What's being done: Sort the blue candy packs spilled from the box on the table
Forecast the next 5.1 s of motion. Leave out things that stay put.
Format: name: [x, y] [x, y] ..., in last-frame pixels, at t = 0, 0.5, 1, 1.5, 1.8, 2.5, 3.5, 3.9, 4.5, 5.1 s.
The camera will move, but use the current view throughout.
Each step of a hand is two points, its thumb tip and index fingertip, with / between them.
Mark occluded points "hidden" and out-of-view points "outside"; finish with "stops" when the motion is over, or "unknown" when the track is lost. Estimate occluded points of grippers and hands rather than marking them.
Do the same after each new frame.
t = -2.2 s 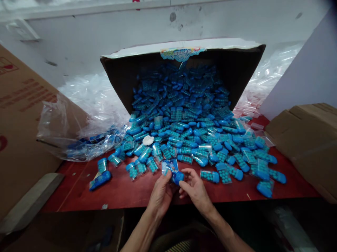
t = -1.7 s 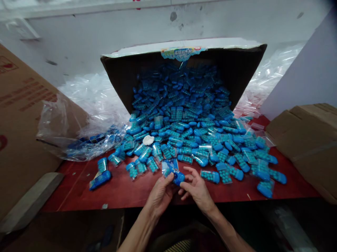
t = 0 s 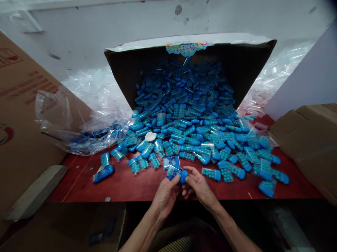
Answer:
blue candy pack: [177, 174] [164, 175] [91, 181] hidden hidden hidden hidden hidden hidden hidden
blue candy pack: hidden hidden hidden hidden hidden hidden hidden hidden [187, 144] [194, 140]
blue label sleeve: hidden [171, 163] [170, 163] [168, 164] [170, 164] [170, 162] [170, 162] [171, 160] [175, 146] [178, 145]
left hand: [180, 175]/[185, 177] [166, 173]/[165, 171] [107, 172]/[81, 172] [171, 170]/[172, 171] [176, 168]/[175, 169] [176, 166]/[177, 168] [172, 167]/[173, 170] [174, 164]/[173, 166] [171, 144]/[173, 150] [175, 144]/[177, 149]
right hand: [186, 177]/[183, 169] [181, 181]/[178, 170] [177, 164]/[176, 166] [175, 172]/[173, 171] [177, 165]/[177, 169] [183, 160]/[185, 170] [186, 162]/[182, 155] [187, 161]/[182, 152] [188, 149]/[188, 139] [199, 142]/[200, 130]

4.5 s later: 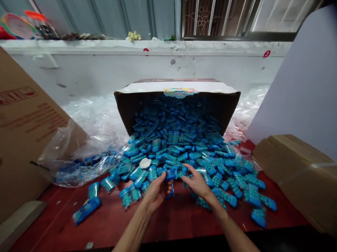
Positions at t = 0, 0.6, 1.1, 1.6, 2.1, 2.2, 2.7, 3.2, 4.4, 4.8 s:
blue candy pack: [182, 172] [188, 166] [188, 167] [187, 169] [189, 173] [188, 173] [181, 178] [183, 182] [102, 180] [62, 199]
blue label sleeve: [171, 174] [174, 174] [174, 171] [175, 172] [177, 174] [176, 174] [178, 174] [179, 180] hidden hidden
left hand: [167, 173]/[168, 179] [171, 172]/[172, 178] [172, 169]/[172, 175] [172, 169]/[172, 175] [173, 171]/[173, 176] [174, 171]/[175, 176] [178, 174]/[180, 176] [181, 179]/[183, 178] [91, 186]/[107, 177] [143, 190]/[145, 190]
right hand: [182, 178]/[182, 166] [192, 171]/[193, 159] [190, 172]/[193, 161] [190, 177]/[195, 166] [191, 180]/[196, 170] [190, 181]/[195, 170] [185, 188]/[185, 176] [187, 191]/[184, 171] [176, 191]/[172, 188] [173, 192]/[170, 195]

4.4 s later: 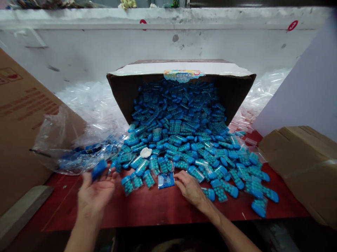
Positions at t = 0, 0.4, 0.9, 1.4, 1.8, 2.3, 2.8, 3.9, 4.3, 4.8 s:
blue candy pack: [99, 170] [59, 189] stops
blue candy pack: [189, 180] [189, 180] [189, 180] [189, 180] [189, 180] [187, 177] [186, 165] stops
blue label sleeve: [166, 181] [164, 181] [171, 162] [176, 159] [178, 164] [171, 171] [172, 166] stops
left hand: [89, 175]/[106, 167] [143, 179]/[145, 178] [173, 164]/[174, 165] [179, 159]/[178, 161] [176, 162]/[176, 165] [168, 169]/[170, 174] [169, 166]/[171, 171] [169, 163]/[172, 169] stops
right hand: [176, 181]/[172, 178] [173, 180]/[170, 183] [176, 165]/[176, 162] [179, 157]/[183, 164] [187, 164]/[188, 168] [189, 182]/[186, 175] [190, 163]/[189, 160] [190, 165]/[189, 161] stops

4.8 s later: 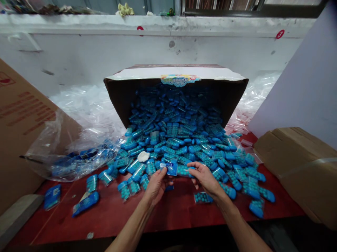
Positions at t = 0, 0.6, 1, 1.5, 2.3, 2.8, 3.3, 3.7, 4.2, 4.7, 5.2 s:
blue candy pack: [185, 171] [184, 171] [184, 170] [185, 173] [183, 174] [182, 171] [179, 170] [180, 169] [178, 171] [179, 171] [177, 173]
left hand: [168, 168]/[170, 171] [168, 169]/[169, 174] [167, 169]/[169, 174] [169, 170]/[170, 175] [171, 170]/[172, 174] [173, 169]/[176, 171] [175, 167]/[181, 170] [178, 166]/[186, 168] [179, 168]/[185, 170] [181, 171]/[186, 171] [181, 171]/[185, 169]
right hand: [188, 169]/[186, 166] [188, 171]/[187, 166] [189, 169]/[188, 165] [189, 171]/[187, 168] [187, 172]/[186, 168] [184, 173]/[185, 167] [184, 173]/[181, 158] [185, 170]/[183, 159] [183, 176]/[183, 158] [185, 176]/[183, 162] [183, 179]/[183, 163]

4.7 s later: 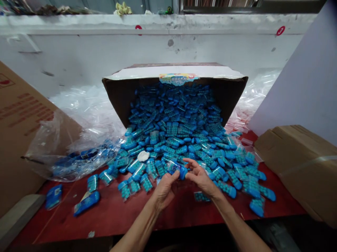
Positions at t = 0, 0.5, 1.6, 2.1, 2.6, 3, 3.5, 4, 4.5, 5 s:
blue candy pack: [178, 171] [176, 173] [56, 213] stops
blue candy pack: [202, 197] [202, 197] [202, 197] [202, 197] [202, 197] [198, 192] [194, 186] [190, 178] stops
blue label sleeve: hidden hidden [163, 186] [163, 183] [169, 178] [175, 177] [173, 180] [173, 172] stops
left hand: [180, 170]/[186, 171] [180, 170]/[184, 169] [68, 203]/[88, 188] [166, 187]/[167, 187] [174, 179]/[173, 179] [173, 176]/[175, 179] [169, 177]/[172, 183] [170, 170]/[171, 175] stops
right hand: [185, 175]/[183, 161] [183, 178]/[182, 162] [171, 187]/[169, 187] [171, 186]/[169, 189] [175, 177]/[179, 184] [185, 181]/[184, 181] [192, 192]/[190, 179] [188, 181]/[184, 168] stops

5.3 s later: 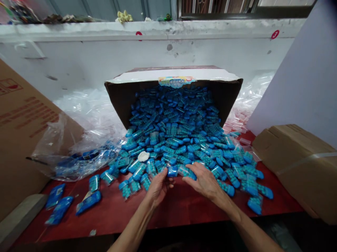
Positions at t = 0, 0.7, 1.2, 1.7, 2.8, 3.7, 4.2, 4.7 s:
blue candy pack: [186, 172] [186, 178] [179, 175] [177, 173] [125, 178] [70, 189] stops
bunch of blue candy packs: [135, 185] [135, 185] [135, 185] [135, 185] hidden [135, 183] [146, 168] hidden
left hand: [168, 169]/[170, 174] [170, 169]/[173, 172] [176, 170]/[178, 170] [179, 173]/[181, 173] [128, 175]/[135, 174] [134, 183]/[133, 180] [147, 169]/[144, 164] [107, 169]/[106, 164]
right hand: [185, 178]/[185, 167] [183, 184]/[182, 171] [182, 179]/[178, 170] [185, 179]/[180, 165] [180, 177]/[175, 173] [142, 190]/[141, 175] [148, 174]/[149, 162] [148, 157]/[146, 150]

